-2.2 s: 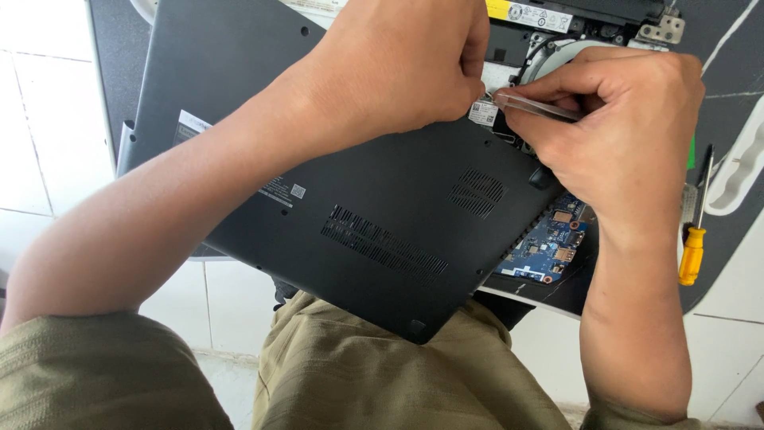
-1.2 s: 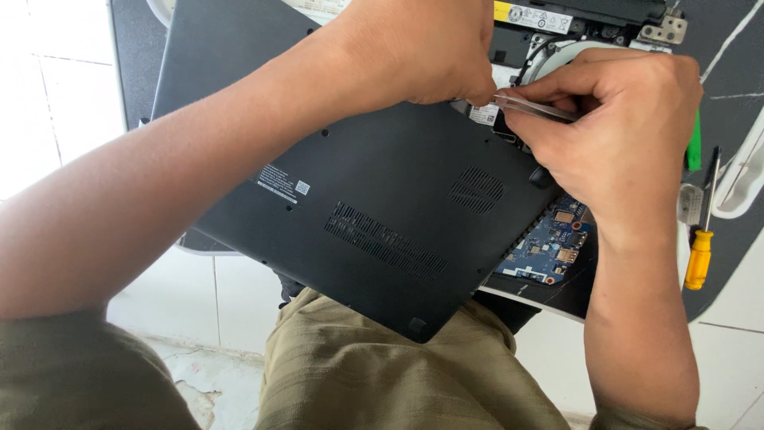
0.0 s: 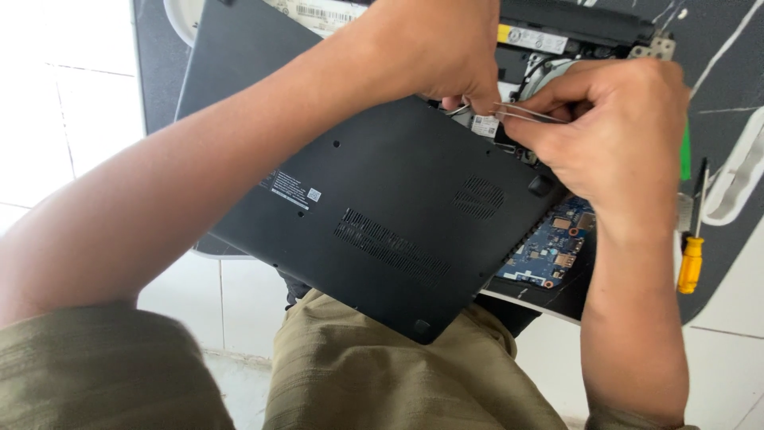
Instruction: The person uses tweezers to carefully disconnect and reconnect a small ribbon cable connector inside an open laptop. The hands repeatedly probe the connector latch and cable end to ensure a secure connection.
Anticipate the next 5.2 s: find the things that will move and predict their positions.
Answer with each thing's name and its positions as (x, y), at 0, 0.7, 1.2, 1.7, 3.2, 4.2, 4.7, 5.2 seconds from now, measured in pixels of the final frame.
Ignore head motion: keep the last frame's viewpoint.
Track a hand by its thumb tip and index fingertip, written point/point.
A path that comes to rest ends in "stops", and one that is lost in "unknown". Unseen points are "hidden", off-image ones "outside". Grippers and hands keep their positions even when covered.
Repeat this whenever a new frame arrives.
metal tweezers: (535, 116) (536, 103) (538, 102) (538, 105) (535, 112) (719, 22) (657, 49) (595, 68)
thin antenna cable: (458, 111) (468, 101) (468, 100) (470, 103) (470, 106) (471, 103) (475, 107) (476, 107)
left hand: (474, 106)/(454, 106) (474, 100)/(468, 93) (479, 102)/(475, 93) (481, 105)/(477, 94) (482, 102)/(478, 98) (482, 104)/(480, 82) (486, 106)/(483, 89) (483, 107)/(481, 91)
right hand: (509, 118)/(520, 111) (510, 106)/(525, 105) (510, 108)/(526, 106) (514, 109)/(525, 107) (520, 109)/(522, 109) (700, 36)/(688, 17) (607, 48)/(625, 51) (571, 64)/(573, 76)

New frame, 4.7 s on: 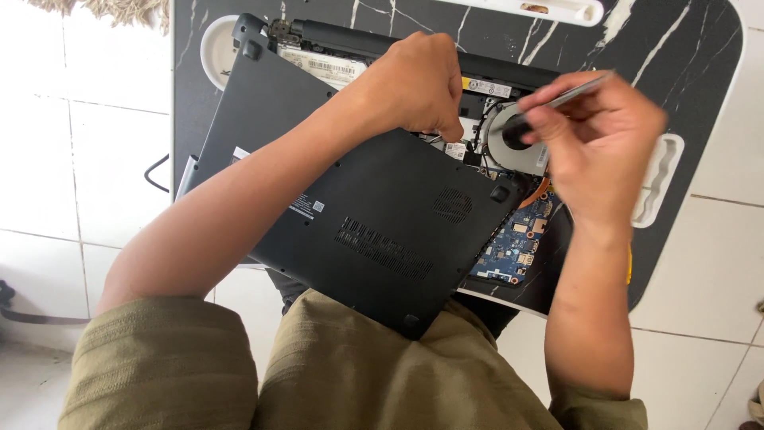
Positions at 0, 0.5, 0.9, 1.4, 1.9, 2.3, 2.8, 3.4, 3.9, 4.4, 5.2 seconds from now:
metal tweezers: (563, 98) (521, 111) (521, 113) (519, 117) (512, 125) (516, 124) (514, 126) (514, 126) (510, 132) (505, 140) (500, 143)
left hand: (444, 140)/(439, 126) (441, 141)/(438, 128) (443, 143)/(431, 124) (441, 144)/(431, 125) (440, 143)/(431, 134) (439, 144)/(433, 132) (438, 145)/(432, 132) (439, 145)/(430, 131) (429, 136)/(426, 133) (420, 129)/(427, 131) (423, 132)/(427, 134)
right hand: (528, 96)/(541, 99) (504, 108)/(506, 117) (505, 111)/(504, 120) (507, 115)/(502, 122) (516, 126)/(495, 130) (511, 118)/(500, 127) (514, 125)/(495, 132) (511, 123)/(495, 131) (514, 131)/(491, 139) (513, 137)/(480, 147) (508, 139)/(476, 148)

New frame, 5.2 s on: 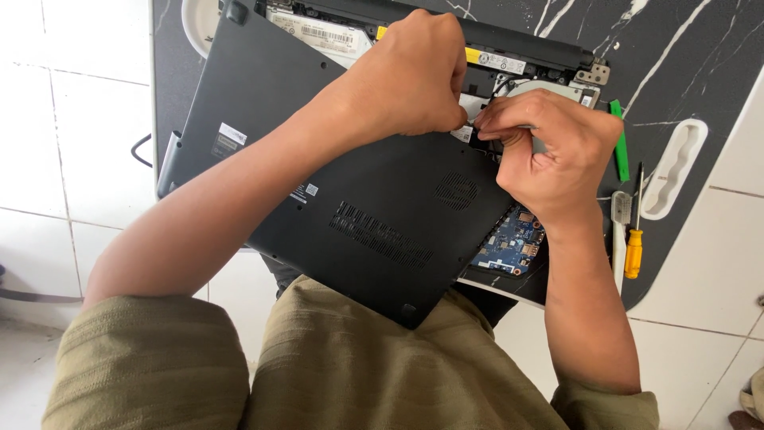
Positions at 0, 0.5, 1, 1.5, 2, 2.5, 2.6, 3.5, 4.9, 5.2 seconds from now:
black laptop bottom cover: (334, 177) (334, 177) (340, 178) (344, 179) (351, 177) (355, 183) (352, 190) (328, 187) stops
metal tweezers: (516, 125) (518, 127) (526, 128) (574, 112) (629, 87) (525, 100) (530, 93) (582, 83) (552, 105) (552, 110)
thin antenna cable: hidden (467, 121) (459, 128) (459, 128) (459, 128) (470, 135) (472, 129) (485, 119) (473, 122) (474, 122)
left hand: (430, 112)/(435, 114) (445, 104)/(433, 111) (324, 276)/(393, 220) (324, 266)/(378, 237) (263, 213)/(162, 159) (261, 212)/(169, 165) (271, 207)/(175, 156) (462, 106)/(467, 113) (450, 100)/(469, 113) (439, 94)/(454, 115)
right hand: (524, 121)/(489, 131) (525, 115)/(491, 131) (531, 111)/(496, 131) (539, 94)/(536, 112) (596, 99)/(570, 110) (492, 127)/(494, 128) (491, 123)/(495, 127) (512, 101)/(512, 101) (503, 125)/(494, 113) (505, 134)/(494, 122)

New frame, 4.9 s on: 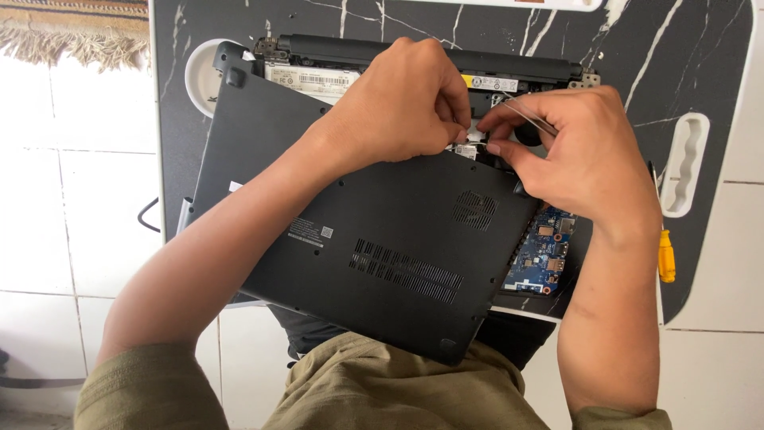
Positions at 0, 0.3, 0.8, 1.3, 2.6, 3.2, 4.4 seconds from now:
metal tweezers: (532, 119) (533, 123) (531, 123) (522, 128) (512, 109) (506, 112) (499, 127)
thin antenna cable: (466, 141) (466, 141) (468, 145) (461, 142) (457, 148) stops
left hand: (441, 127)/(460, 136) (431, 124)/(447, 140) (429, 127)/(442, 144) (432, 128)/(438, 145) (426, 125)/(440, 138) (420, 129)/(438, 138) (423, 135)/(433, 138)
right hand: (492, 143)/(482, 133) (495, 150)/(484, 140) (492, 147)/(483, 134) (494, 141)/(483, 134) (500, 119)/(477, 135) (502, 123)/(472, 136) (506, 138)/(469, 149)

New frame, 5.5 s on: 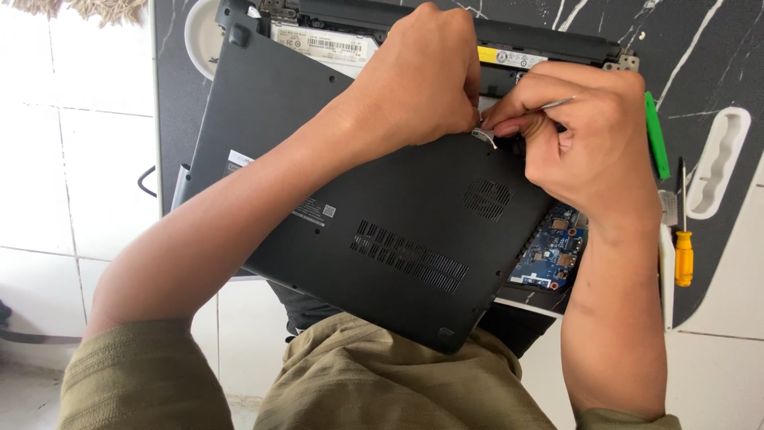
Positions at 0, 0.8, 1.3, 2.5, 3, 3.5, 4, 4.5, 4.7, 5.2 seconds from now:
black laptop bottom cover: (349, 193) (349, 193) (349, 193) (349, 193) (349, 193) (349, 193) (349, 193) (360, 200) (367, 196) (367, 194)
metal tweezers: (535, 110) (539, 108) (532, 111) (540, 111) (556, 102) (555, 96) (556, 104) stops
thin antenna cable: (483, 134) (484, 136) (484, 136) (485, 140) (486, 141) (486, 141) (496, 144) (498, 143) (494, 141) (483, 134)
left hand: (452, 111)/(465, 113) (449, 113)/(465, 113) (452, 113)/(457, 117) (459, 111)/(466, 124) (474, 92)/(473, 107) (484, 118)/(476, 129) (490, 154)/(485, 137) (484, 205)/(487, 128) (487, 174)/(484, 136) (493, 136)/(486, 134)
right hand: (552, 114)/(496, 129) (552, 119)/(499, 127) (548, 125)/(494, 131) (547, 114)/(502, 133) (556, 116)/(511, 132) (549, 114)/(512, 131) (559, 118)/(515, 133) (574, 119)/(525, 133) (571, 116)/(524, 131) (569, 120)/(518, 129)

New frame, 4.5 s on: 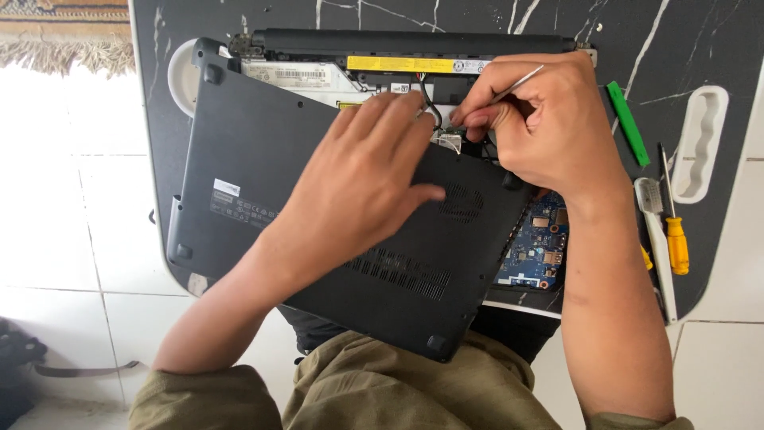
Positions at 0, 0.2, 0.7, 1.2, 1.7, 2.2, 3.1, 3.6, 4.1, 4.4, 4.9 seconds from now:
metal tweezers: (501, 94) (501, 94) (497, 94) (489, 94) (487, 96) (483, 97) (479, 93) (481, 95) (477, 96) (484, 93) (482, 70)
thin antenna cable: (446, 140) (441, 138) (429, 133) (431, 128) (429, 127) (427, 128) (426, 129) (430, 130) stops
left hand: (444, 201)/(430, 127) (439, 170)/(429, 134) (436, 134)/(431, 133) (427, 132)/(418, 136) (423, 132)/(408, 143) (422, 134)/(407, 146) (425, 134)/(411, 134) (427, 138)/(421, 142) (422, 134)/(409, 148) stops
right hand: (513, 108)/(468, 127) (509, 106)/(466, 125) (508, 110)/(460, 124) (502, 110)/(457, 126) (490, 105)/(456, 126) (468, 97)/(451, 128) (475, 99)/(459, 129) (475, 99)/(456, 130) (475, 97)/(459, 129) (475, 94)/(459, 124) (451, 103)/(457, 112)

